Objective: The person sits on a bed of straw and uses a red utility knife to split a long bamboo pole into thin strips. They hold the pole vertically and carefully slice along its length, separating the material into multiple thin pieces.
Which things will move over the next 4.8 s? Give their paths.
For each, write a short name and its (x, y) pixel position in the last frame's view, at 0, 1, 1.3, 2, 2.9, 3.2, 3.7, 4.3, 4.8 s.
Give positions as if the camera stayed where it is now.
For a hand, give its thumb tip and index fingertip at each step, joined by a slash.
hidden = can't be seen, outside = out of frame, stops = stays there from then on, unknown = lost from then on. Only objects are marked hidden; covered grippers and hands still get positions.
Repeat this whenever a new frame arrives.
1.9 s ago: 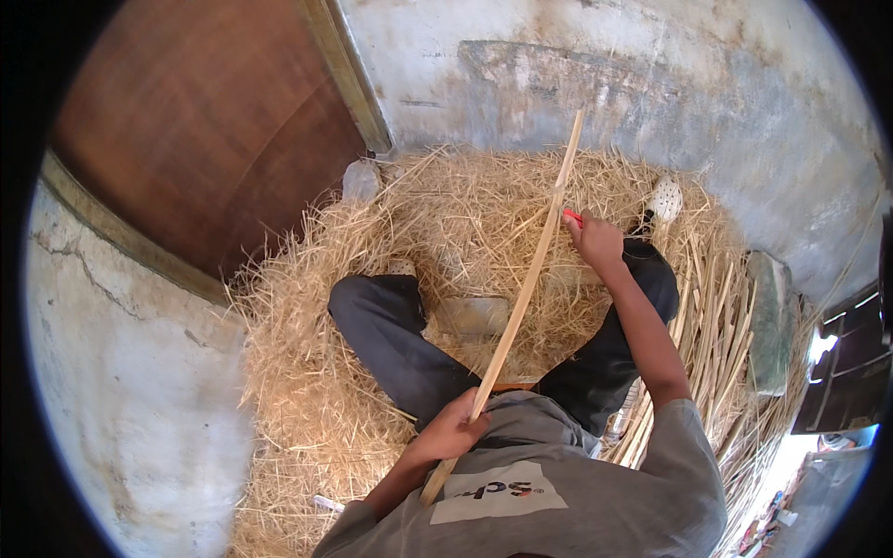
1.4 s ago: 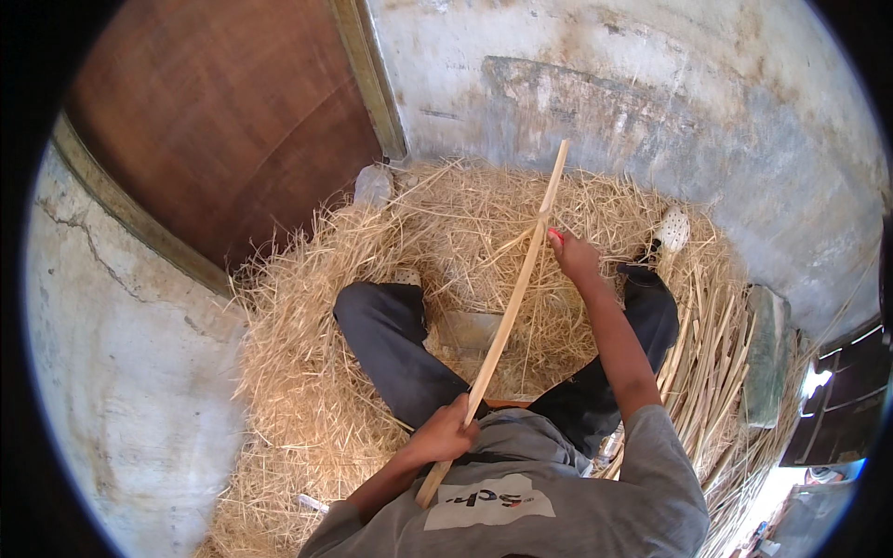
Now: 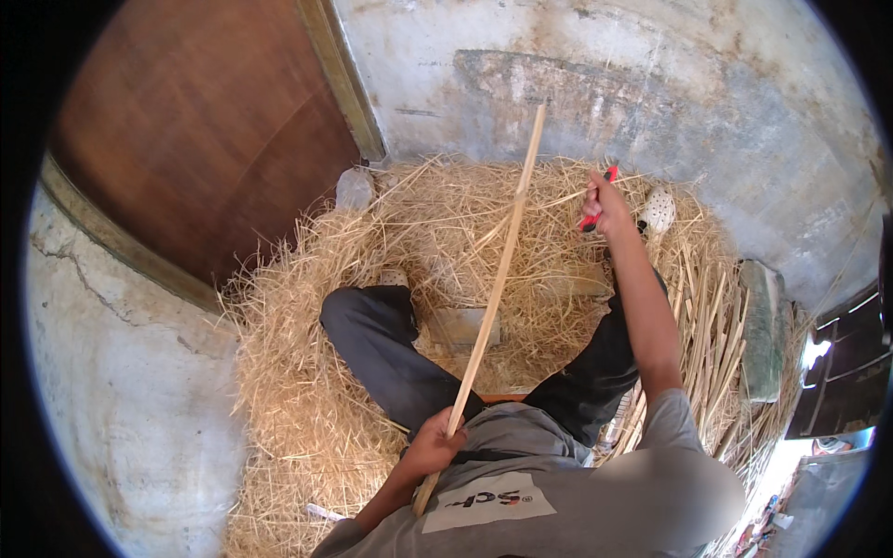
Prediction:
long bamboo strip: (494, 304) (467, 307) (473, 308) (467, 313) (496, 314) (477, 308) (467, 311) (474, 324) (472, 320)
red utility knife: (600, 198) (485, 383) (489, 365) (495, 294) (517, 305) (500, 283) (491, 287) (499, 288) (500, 282)
left hand: (468, 435)/(464, 431) (473, 406)/(469, 389) (472, 408)/(463, 393) (466, 401)/(459, 389) (477, 416)/(477, 396) (472, 393)/(467, 380) (468, 394)/(466, 379) (474, 406)/(470, 394) (463, 401)/(460, 391)
right hand: (595, 172)/(596, 185) (467, 400)/(499, 382) (473, 382)/(503, 356) (477, 308)/(506, 291) (506, 316)/(526, 305) (492, 293)/(514, 278) (482, 287)/(500, 296) (493, 295)/(511, 287) (492, 288)/(506, 273)

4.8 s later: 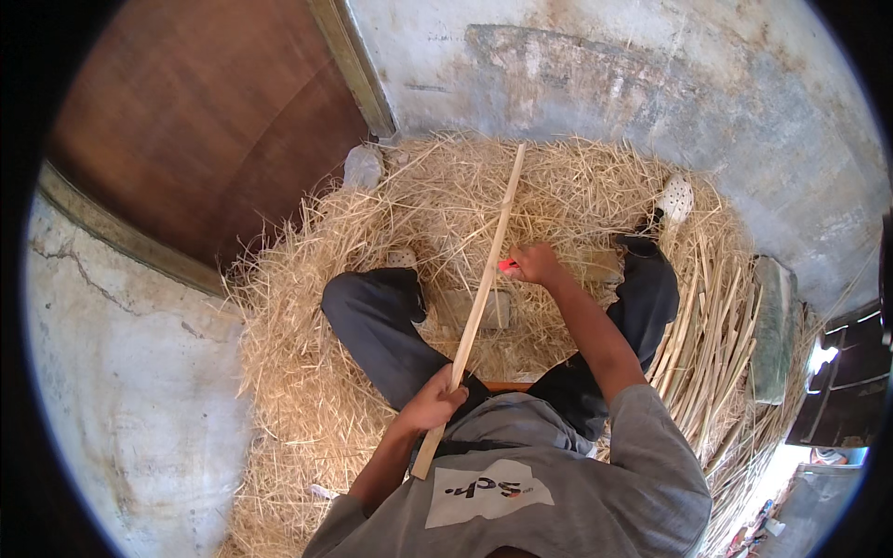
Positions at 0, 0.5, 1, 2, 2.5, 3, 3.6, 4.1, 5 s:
long bamboo strip: (479, 307) (470, 301) (492, 315) (482, 314) (474, 294) (489, 312) (502, 305) (493, 299) (511, 312)
red utility knife: (509, 265) (499, 272) (513, 273) (511, 271) (503, 348) (509, 354) (536, 262) (527, 298) (527, 303)
left hand: (467, 391)/(464, 380) (466, 392)/(464, 380) (491, 392)/(487, 374) (484, 387)/(481, 373) (489, 375)/(480, 358) (492, 395)/(482, 370) (493, 402)/(483, 380) (492, 394)/(488, 370) (342, 482)/(347, 479)
right hand: (500, 272)/(515, 255) (492, 273)/(510, 283) (506, 275)/(521, 275) (506, 273)/(517, 275) (491, 348)/(512, 352) (492, 363)/(519, 349) (521, 264)/(542, 271) (510, 295)/(517, 317) (506, 309)/(506, 316)

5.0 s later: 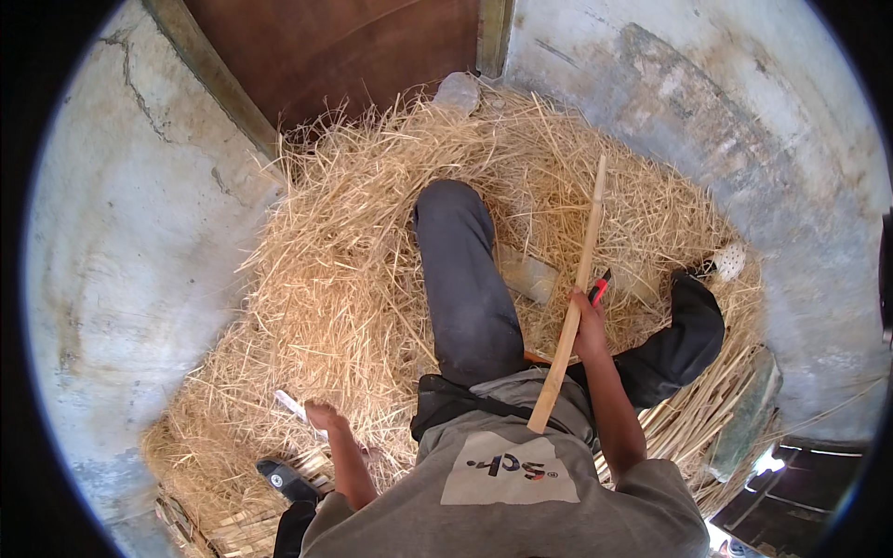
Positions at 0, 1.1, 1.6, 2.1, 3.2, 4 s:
long bamboo strip: (579, 293) (761, 193) (725, 143) (649, 119) (576, 94) (607, 53)
red utility knife: (597, 292) (796, 234) (808, 148) (694, 80) (681, 255) (586, 274)
machete with wooden handle: (296, 407) (308, 422) (284, 422) (264, 170) (643, 37) (669, 56)
left hand: (310, 399)/(315, 398) (339, 431)/(338, 437) (306, 429)/(296, 437) (294, 263)/(260, 235) (600, 61)/(588, 66) (628, 79)/(608, 83)
right hand: (577, 289)/(571, 295) (789, 191)/(768, 186) unknown

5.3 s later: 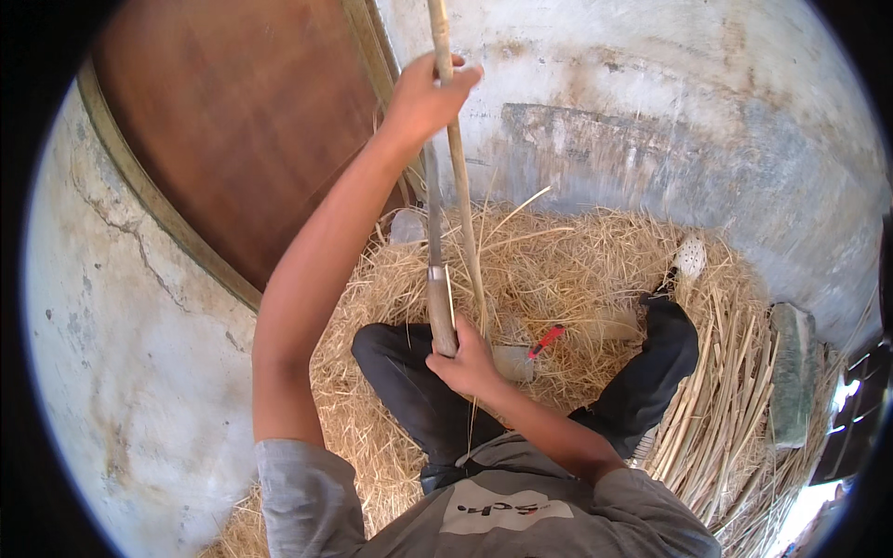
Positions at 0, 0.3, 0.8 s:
long bamboo strip: (458, 156) (449, 176) (438, 165)
machete with wooden handle: (435, 237) (460, 338) (467, 279)
left hand: (477, 72)/(455, 66) (454, 52)/(428, 64) outside/(422, 27)
right hand: (429, 361)/(443, 330) (496, 454)/(501, 432) (483, 417)/(494, 396)

